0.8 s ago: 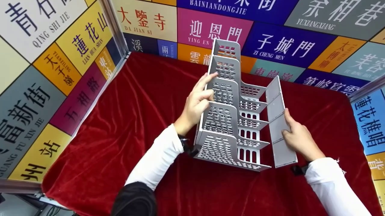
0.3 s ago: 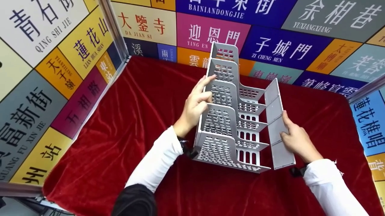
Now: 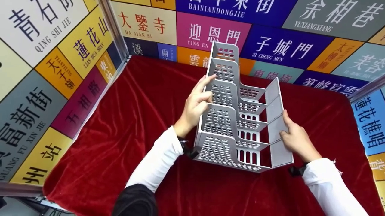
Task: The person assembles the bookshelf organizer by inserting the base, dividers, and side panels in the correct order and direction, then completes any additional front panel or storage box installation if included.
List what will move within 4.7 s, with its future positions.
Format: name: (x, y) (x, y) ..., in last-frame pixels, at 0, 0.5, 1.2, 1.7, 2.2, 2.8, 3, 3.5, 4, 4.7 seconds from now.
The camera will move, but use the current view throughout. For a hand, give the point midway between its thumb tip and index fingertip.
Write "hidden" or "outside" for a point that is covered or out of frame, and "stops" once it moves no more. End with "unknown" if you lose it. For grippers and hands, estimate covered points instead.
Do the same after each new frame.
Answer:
long gray plastic front panel: (278, 123) (276, 124) (275, 123) (274, 123) (275, 123) (274, 123) (273, 122) (273, 123) (270, 125) (269, 128)
right hand: (286, 117) (283, 118) (283, 119) (280, 119) (281, 117) (280, 118) (276, 115) (277, 106) (274, 108) (270, 112)

